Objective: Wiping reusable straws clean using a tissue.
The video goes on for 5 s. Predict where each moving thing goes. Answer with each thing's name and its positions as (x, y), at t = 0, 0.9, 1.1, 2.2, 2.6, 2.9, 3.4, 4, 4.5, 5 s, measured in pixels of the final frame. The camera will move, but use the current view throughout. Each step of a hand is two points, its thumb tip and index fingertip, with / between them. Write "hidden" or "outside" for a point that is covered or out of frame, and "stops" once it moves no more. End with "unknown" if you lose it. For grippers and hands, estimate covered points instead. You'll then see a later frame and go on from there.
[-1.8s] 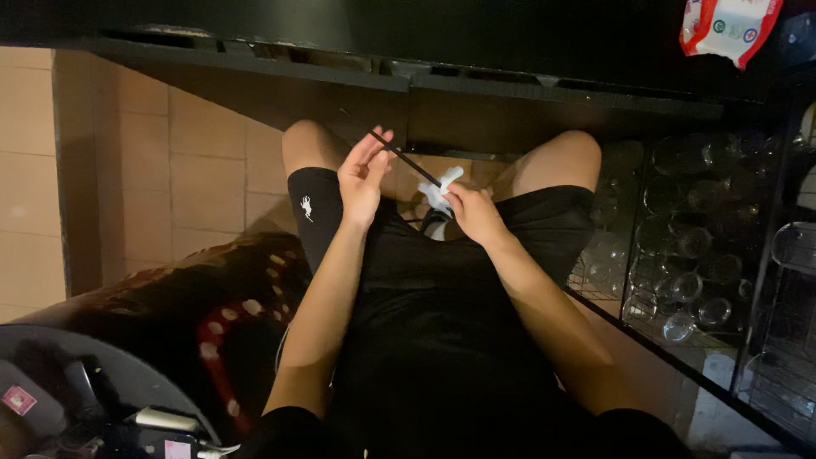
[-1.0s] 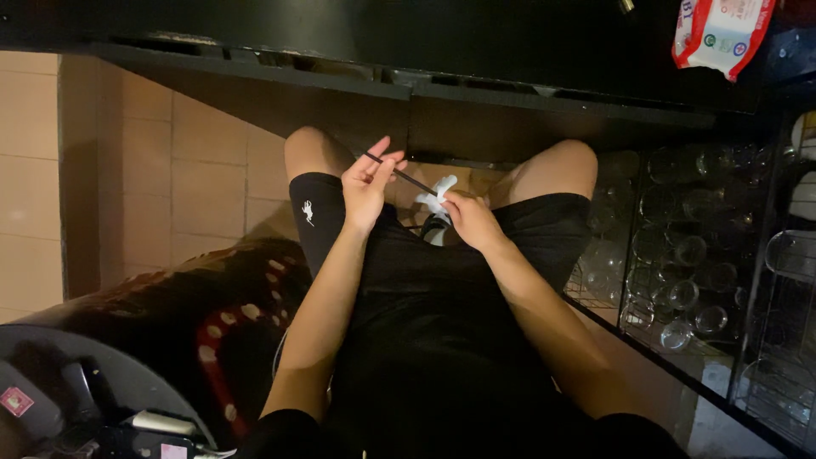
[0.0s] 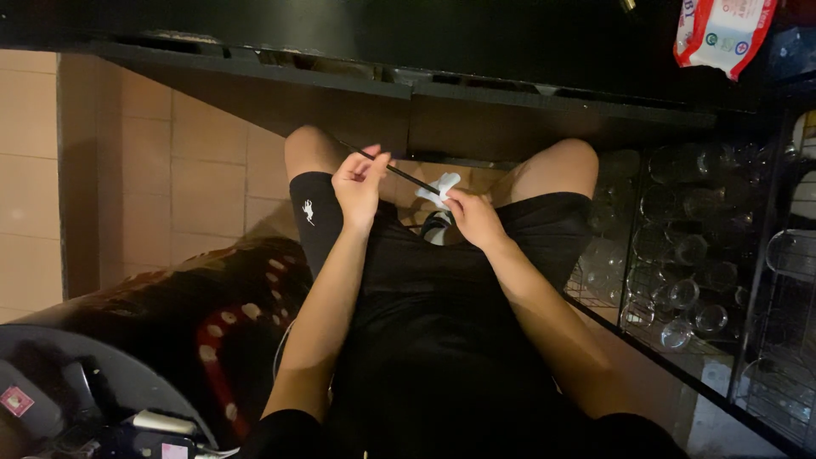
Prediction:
white tissue: (440, 191) (443, 182) (440, 186) (555, 133) (504, 147) (465, 165) (520, 131) (557, 108) (448, 189) (511, 136)
black straw with gold tip: (402, 173) (426, 180) (400, 170) (499, 165) (484, 164) (470, 170) (487, 162) (486, 169) (459, 184) (475, 172)
left hand: (383, 157)/(379, 151) (411, 174)/(409, 170) (381, 157)/(380, 153) (439, 208)/(439, 203) (437, 203)/(440, 199) (438, 205)/(441, 202) (435, 201)/(439, 198) (438, 206)/(438, 205) (438, 208)/(439, 202) (438, 211)/(433, 206)
right hand: (445, 200)/(445, 196) (444, 194)/(441, 187) (443, 197)/(442, 192) (547, 141)/(552, 132) (497, 161)/(500, 173) (465, 179)/(464, 177) (508, 148)/(511, 162) (540, 130)/(542, 117) (448, 195)/(447, 189) (499, 154)/(497, 145)

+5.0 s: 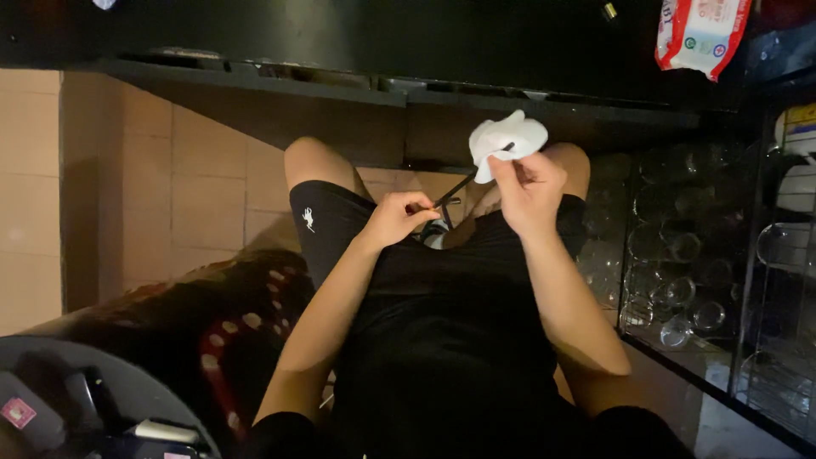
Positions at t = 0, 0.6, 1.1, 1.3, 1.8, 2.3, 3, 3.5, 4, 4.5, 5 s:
white tissue: (506, 140) (514, 138) (439, 188) (463, 166) (478, 152) (531, 122) (460, 168) (490, 141) (444, 191) (474, 203) (487, 192)
black straw with gold tip: (472, 176) (471, 170) (437, 187) (453, 178) (457, 173) (469, 176) (455, 172) (469, 165) (442, 182) (492, 43) outside
left hand: (437, 215)/(431, 211) (435, 208)/(437, 205) (430, 206)/(436, 199) (433, 207)/(435, 202) (434, 209)/(440, 206) (438, 212)/(436, 208) (436, 209)/(433, 204) (434, 209)/(437, 203) (423, 183)/(426, 171) (490, 87)/(481, 98) (530, 16)/outside
right hand: (494, 158)/(493, 149) (491, 156)/(493, 147) (438, 197)/(439, 188) (459, 176)/(460, 167) (467, 167)/(466, 162) (516, 133)/(518, 122) (458, 177)/(460, 178) (481, 157)/(480, 161) (442, 201)/(441, 202) (484, 204)/(475, 207) (494, 195)/(483, 189)

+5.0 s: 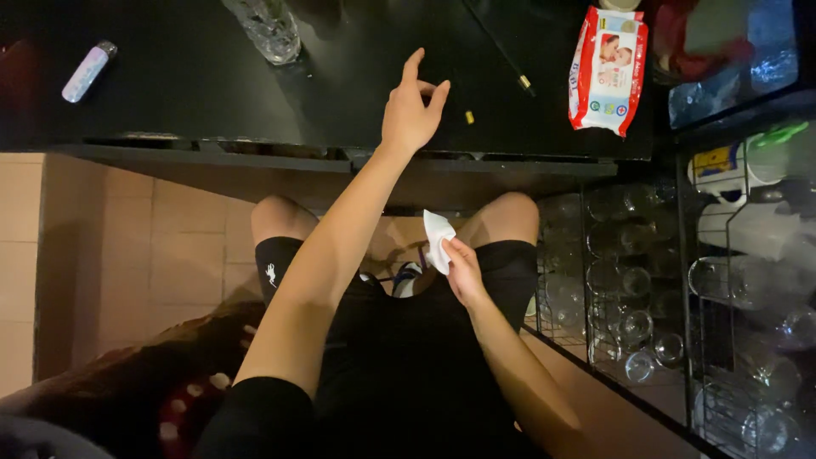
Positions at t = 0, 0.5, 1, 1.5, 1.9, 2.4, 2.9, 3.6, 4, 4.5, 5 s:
white tissue: (439, 240) (437, 240) (439, 241) (441, 248) (430, 220) (445, 195) (431, 221) (443, 200) (401, 247) (440, 202) (425, 205)
black straw with gold tip: hidden hidden hidden hidden (410, 227) (419, 234) (414, 242) (413, 241) (400, 252) (411, 239) (412, 234)
left hand: (444, 90)/(422, 59) (234, 1)/outside outside outside (385, 265)/(389, 249) (394, 273)/(402, 263) (393, 276)/(398, 266) (392, 273)/(391, 264) stops
right hand: (445, 243)/(435, 237) (450, 237)/(436, 231) (448, 237)/(436, 231) (456, 240)/(432, 234) (432, 230)/(423, 232) (440, 204)/(438, 195) (425, 231)/(423, 229) (439, 209)/(436, 204) (402, 250)/(402, 249) (428, 219)/(427, 212) (420, 216)/(419, 213)

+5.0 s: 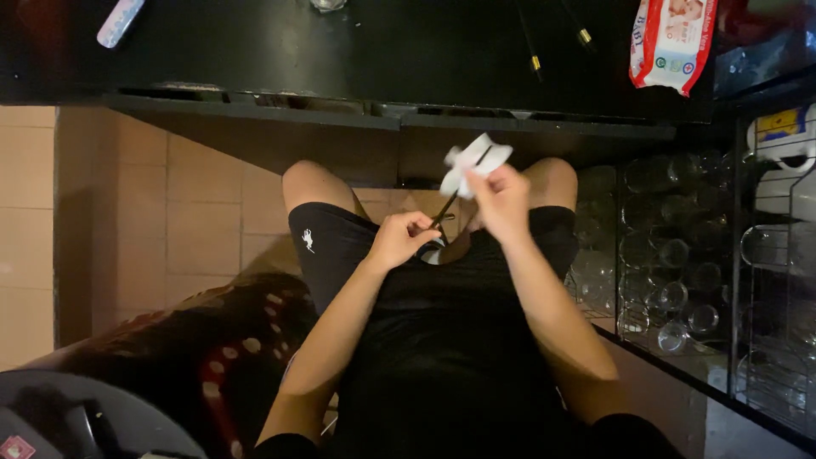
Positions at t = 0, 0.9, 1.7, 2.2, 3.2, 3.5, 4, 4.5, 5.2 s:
white tissue: (473, 164) (490, 162) (455, 188) (476, 170) (427, 232) (425, 218) (430, 207) (430, 216) (465, 177)
black straw with gold tip: (455, 195) (463, 192) (447, 204) (455, 199) (400, 205) (388, 198) (399, 203) (396, 198) (479, 183)
left hand: (438, 232)/(433, 226) (433, 222)/(443, 217) (433, 226)/(438, 219) (433, 226)/(437, 220) (372, 187)/(376, 173) (366, 186)/(367, 179) (389, 198)/(385, 194) (380, 188)/(379, 180) (428, 217)/(435, 218)
right hand: (467, 176)/(465, 173) (483, 175)/(482, 171) (455, 196)/(454, 196) (470, 188)/(470, 189) (433, 226)/(433, 234) (432, 228)/(431, 221) (435, 222)/(436, 217) (431, 226)/(432, 220) (469, 193)/(464, 185)

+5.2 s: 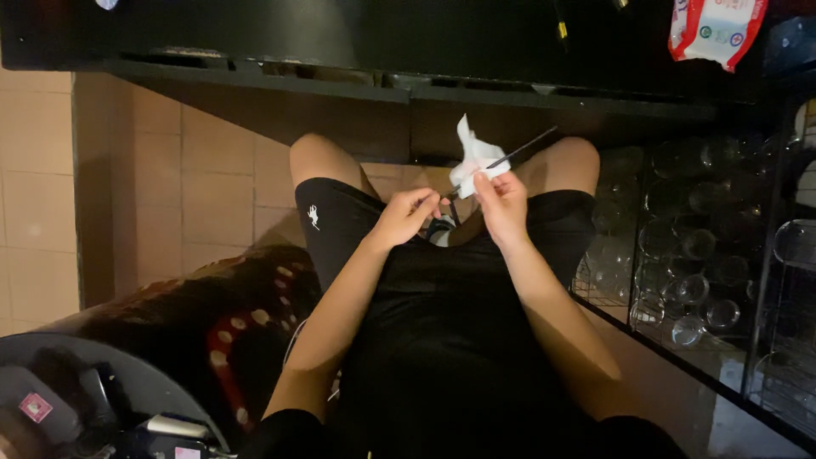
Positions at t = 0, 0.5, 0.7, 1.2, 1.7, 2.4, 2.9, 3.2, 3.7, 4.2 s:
white tissue: (478, 158) (560, 122) (538, 131) (522, 123) (453, 173) (468, 178) (527, 135) (516, 139) (474, 152) (459, 170)
black straw with gold tip: (492, 164) (481, 173) (486, 165) (486, 162) (460, 185) (467, 189) (481, 173) (485, 172) (465, 171) (459, 178)
left hand: (437, 199)/(445, 201) (436, 200)/(439, 186) (425, 188)/(434, 184) (439, 202)/(438, 197) (436, 204)/(439, 196) (438, 206)/(441, 203) (441, 208)/(434, 205) (439, 208)/(440, 206) stops
right hand: (481, 174)/(477, 166) (568, 134)/(560, 125) (532, 145)/(527, 143) (515, 139)/(518, 145) (455, 186)/(458, 179) (469, 190)/(467, 187) (516, 152)/(515, 152) (513, 150)/(505, 145) (478, 160)/(482, 168) (461, 180)/(467, 189)

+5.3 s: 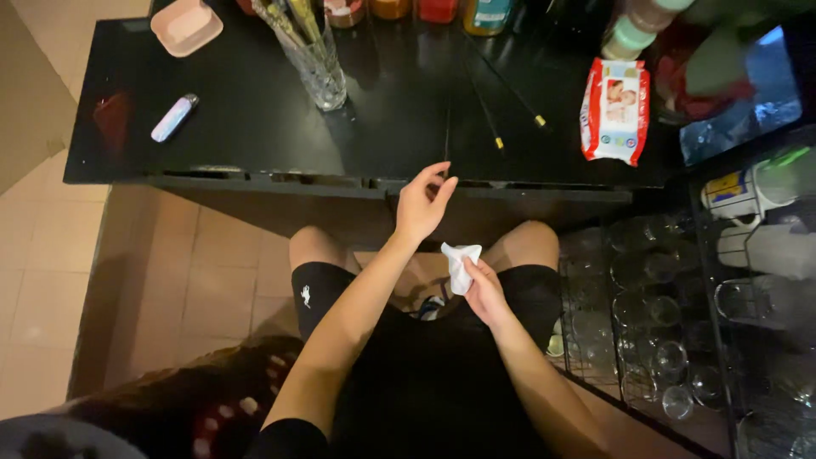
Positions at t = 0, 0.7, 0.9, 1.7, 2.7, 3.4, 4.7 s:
white tissue: (460, 266) (460, 266) (460, 265) (460, 267) (466, 250) (480, 237) (435, 269)
black straw with gold tip: (446, 156) (481, 127) stops
pale pink straw: hidden hidden hidden (281, 31) (458, 263) (454, 265) (439, 258)
left hand: (451, 182)/(445, 165) (388, 121)/(386, 104) (280, 48)/(261, 31) (226, 3)/(224, 30) (428, 301)/(430, 296) (428, 299)/(432, 291) (427, 293)/(428, 287)
right hand: (468, 260)/(455, 255) (480, 253)/(460, 246) (475, 256)/(457, 251) (472, 258)/(454, 254) (472, 254)/(466, 254) (474, 243)/(472, 237) (432, 276)/(440, 282)

